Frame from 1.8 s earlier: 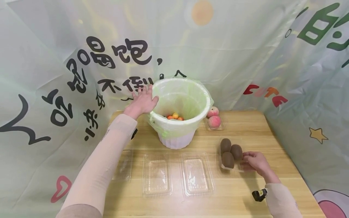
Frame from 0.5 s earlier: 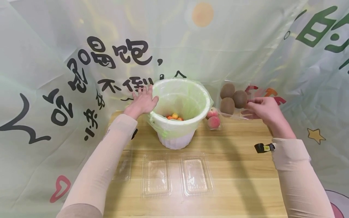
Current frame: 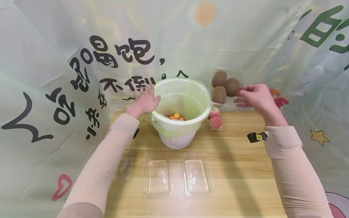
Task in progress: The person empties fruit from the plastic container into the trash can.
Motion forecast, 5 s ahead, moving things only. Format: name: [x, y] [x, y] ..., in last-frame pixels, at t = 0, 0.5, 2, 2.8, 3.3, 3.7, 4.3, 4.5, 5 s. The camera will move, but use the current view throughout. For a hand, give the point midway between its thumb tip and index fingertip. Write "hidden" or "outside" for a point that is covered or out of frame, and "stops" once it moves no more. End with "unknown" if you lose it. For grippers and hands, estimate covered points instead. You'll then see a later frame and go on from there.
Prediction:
clear plastic clamshell container: [227, 87] [215, 81] [198, 78] [197, 79] [197, 77] [199, 76] [201, 76] [203, 76] [216, 83]
brown kiwi: [219, 79] [208, 72] [189, 70] [187, 71] hidden hidden hidden hidden hidden
brown kiwi: [219, 95] [207, 90] [190, 91] [188, 90] [187, 98] hidden hidden hidden hidden
brown kiwi: [232, 87] [221, 80] [202, 77] [200, 78] [200, 94] hidden hidden hidden hidden
right hand: [241, 91] [229, 84] [212, 78] [211, 75] [210, 76] [213, 75] [214, 76] [216, 76] [233, 79]

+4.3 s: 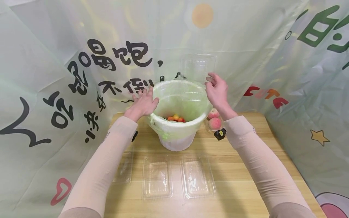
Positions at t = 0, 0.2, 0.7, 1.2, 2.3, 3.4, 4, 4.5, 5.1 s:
clear plastic clamshell container: [198, 78] [201, 77] [214, 84] [227, 92] [225, 117] [227, 147] [229, 159] [228, 164] [227, 167]
right hand: [212, 77] [214, 77] [231, 80] [244, 89] [241, 114] [238, 147] [241, 159] [240, 164] [240, 166]

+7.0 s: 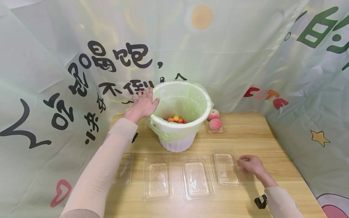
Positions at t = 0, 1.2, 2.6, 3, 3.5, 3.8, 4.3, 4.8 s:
right hand: [243, 161] [241, 142] [239, 129] [238, 128] [236, 127] [235, 127] [233, 127] [231, 128]

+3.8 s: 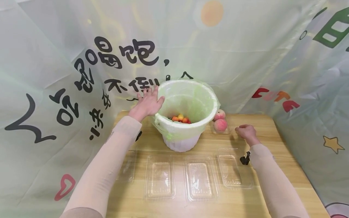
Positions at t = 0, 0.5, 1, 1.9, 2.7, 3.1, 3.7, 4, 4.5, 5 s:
clear plastic clamshell container: [221, 125] [221, 125] [221, 125] [220, 125] [224, 125] [227, 123] [230, 117] [232, 113] [235, 105] [236, 97]
pink peach: [221, 125] [221, 125] [221, 125] [220, 126] [224, 126] [227, 124] [230, 118] [232, 115] [235, 108] [236, 101]
pale cream and pink peach: [220, 115] [220, 115] [220, 115] [220, 115] [223, 116] [226, 114] [229, 107] [231, 104] [234, 96] [235, 87]
right hand: [242, 129] [240, 128] [237, 129] [235, 127] [238, 128] [243, 126] [245, 120] [247, 116] [251, 109] [252, 101]

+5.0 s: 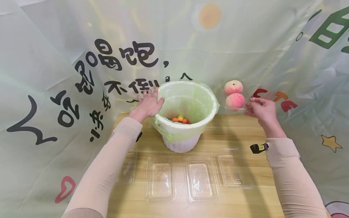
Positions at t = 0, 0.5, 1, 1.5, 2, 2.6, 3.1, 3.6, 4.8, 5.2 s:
clear plastic clamshell container: [235, 97] [234, 91] [227, 84] [213, 77] [201, 75] [199, 72] [197, 72] [196, 73] [201, 66] [204, 72]
pink peach: [235, 101] [234, 95] [226, 91] [213, 86] [203, 85] [201, 84] [200, 84] [199, 84] hidden hidden
pale cream and pink peach: [233, 88] [233, 81] [223, 75] [207, 69] [197, 66] [194, 67] [192, 67] [190, 68] [192, 124] [192, 124]
right hand: [250, 101] [250, 95] [244, 88] [232, 82] [224, 78] [222, 77] [221, 76] [220, 76] [224, 73] [227, 74]

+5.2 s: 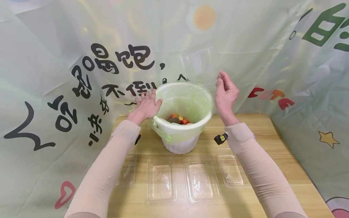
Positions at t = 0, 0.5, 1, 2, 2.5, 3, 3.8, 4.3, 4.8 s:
clear plastic clamshell container: [200, 73] [212, 75] [224, 76] [227, 92] [224, 101] [221, 116] [217, 128] [216, 131] [215, 131]
right hand: [222, 74] [231, 76] [240, 83] [244, 101] [241, 111] [238, 122] [234, 131] [233, 133] unknown

